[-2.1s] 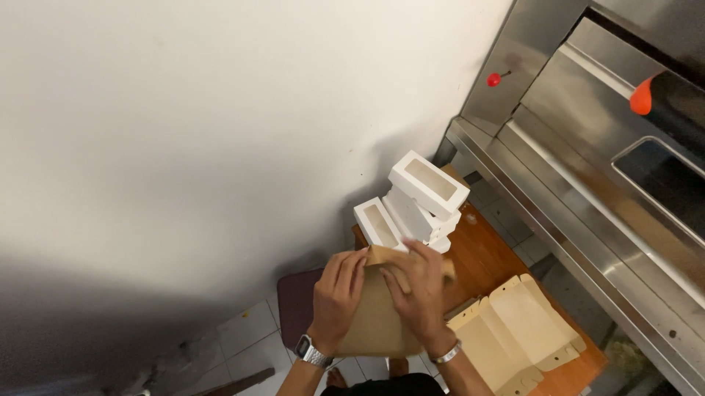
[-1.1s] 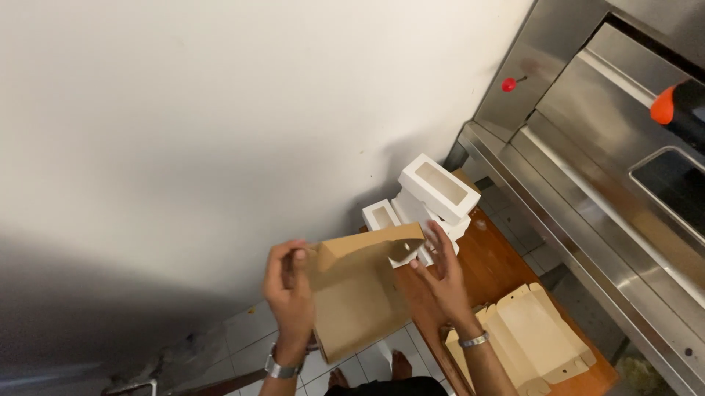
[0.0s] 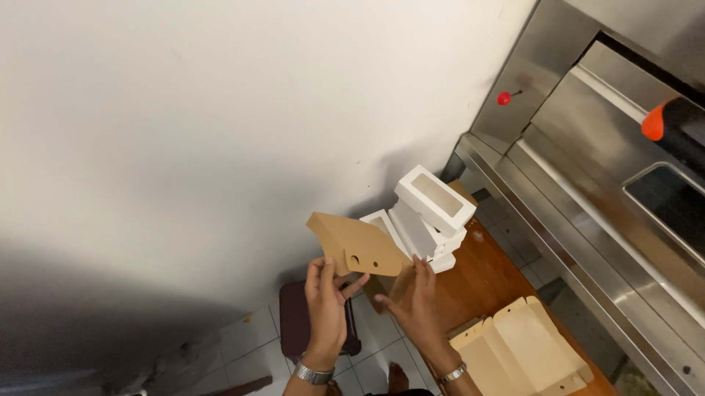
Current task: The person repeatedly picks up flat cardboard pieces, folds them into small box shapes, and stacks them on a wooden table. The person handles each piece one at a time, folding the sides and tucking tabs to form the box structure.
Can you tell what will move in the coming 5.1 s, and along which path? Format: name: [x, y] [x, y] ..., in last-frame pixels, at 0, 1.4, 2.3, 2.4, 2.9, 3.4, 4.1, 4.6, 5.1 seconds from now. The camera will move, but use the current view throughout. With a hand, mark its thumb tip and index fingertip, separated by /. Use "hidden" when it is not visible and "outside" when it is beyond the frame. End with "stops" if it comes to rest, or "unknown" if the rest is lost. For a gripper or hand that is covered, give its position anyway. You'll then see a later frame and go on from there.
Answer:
brown cardboard box blank: [361, 255] [321, 284] [320, 284] [321, 287] [325, 279] [338, 293] [352, 326] [355, 316] [344, 305]
left hand: [331, 261]/[339, 267] [367, 289]/[353, 273] [347, 280]/[358, 284] [340, 277]/[346, 276] [368, 288]/[367, 270] [355, 290]/[353, 303] [367, 286]/[370, 284] [353, 285]/[356, 289] [369, 293]/[370, 282]
right hand: [378, 295]/[413, 255] [375, 293]/[376, 283] [367, 282]/[368, 277] [362, 299]/[364, 282] [371, 296]/[370, 284] [375, 288]/[374, 278] [371, 296]/[372, 280] [379, 289]/[376, 269] [368, 294]/[371, 277]

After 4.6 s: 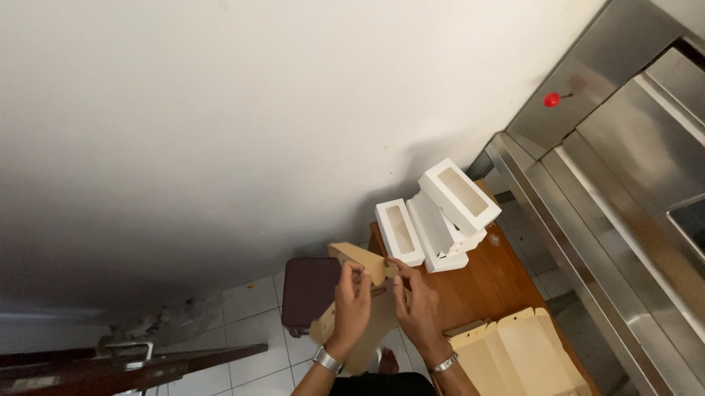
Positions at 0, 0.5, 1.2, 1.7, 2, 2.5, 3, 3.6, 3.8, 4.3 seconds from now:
brown cardboard box blank: [366, 303] [358, 290] [341, 304] [339, 312] [349, 314] [384, 323] [443, 359] [491, 363] [488, 364] [489, 372]
left hand: [368, 272]/[370, 276] [385, 282]/[386, 271] [369, 292]/[370, 276] [356, 292]/[358, 281] [362, 296]/[365, 288] [395, 370]/[400, 367] outside/[457, 395] [475, 368]/[458, 308] [465, 362]/[467, 312] [480, 358]/[483, 343]
right hand: [394, 280]/[393, 260] [383, 283]/[388, 267] [370, 283]/[369, 273] [357, 299]/[361, 290] [379, 291]/[381, 294] [449, 303]/[467, 292] outside outside outside [563, 357]/[567, 348]

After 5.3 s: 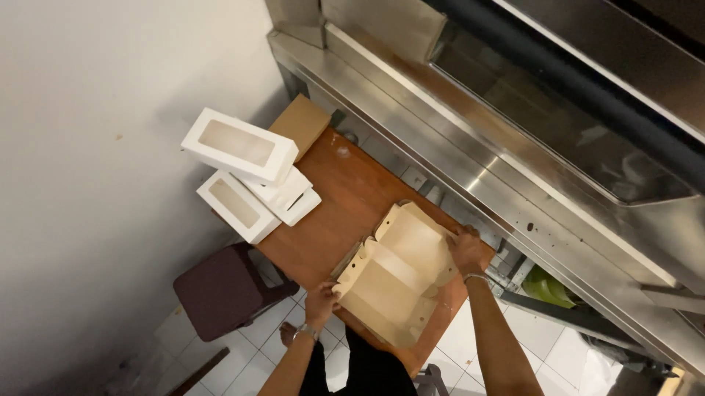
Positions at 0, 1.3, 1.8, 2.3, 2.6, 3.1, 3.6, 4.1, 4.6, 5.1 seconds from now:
brown cardboard box blank: [397, 275] [406, 260] stops
brown cardboard box blank: [298, 125] [298, 125] [298, 125] [306, 122] [353, 156] [342, 235] [236, 343] [241, 333] [277, 305] [303, 327]
right hand: [448, 233]/[452, 227] [360, 249]/[351, 251] [304, 132]/[310, 136] [300, 129]/[329, 136] [351, 167]/[353, 180] [354, 251]/[350, 245] [278, 382]/[303, 347] [259, 354]/[257, 316] [325, 252]/[324, 235] [321, 256]/[305, 243]

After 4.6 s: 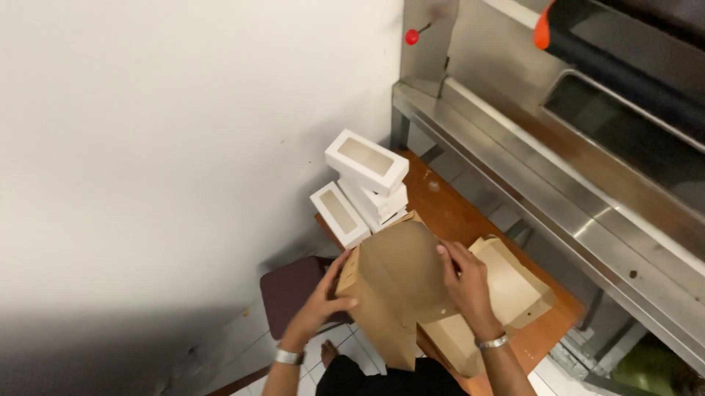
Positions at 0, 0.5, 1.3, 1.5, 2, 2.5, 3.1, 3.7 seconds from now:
brown cardboard box blank: [394, 286] [422, 303] [415, 272] [419, 267] [414, 276] [386, 290] [396, 282] [387, 243]
left hand: [358, 300]/[350, 250] [379, 257]/[382, 242] [390, 254]/[386, 244] [386, 256]/[384, 249] [382, 252]/[384, 245] [322, 237]/[308, 230] [392, 255]/[392, 262] [381, 264]/[391, 241]
right hand: [439, 251]/[436, 239] [437, 252]/[426, 238] [388, 251]/[393, 270] [391, 252]/[394, 272] [400, 252]/[403, 257] [441, 246]/[446, 234] [417, 263]/[417, 255] [430, 251]/[441, 233]

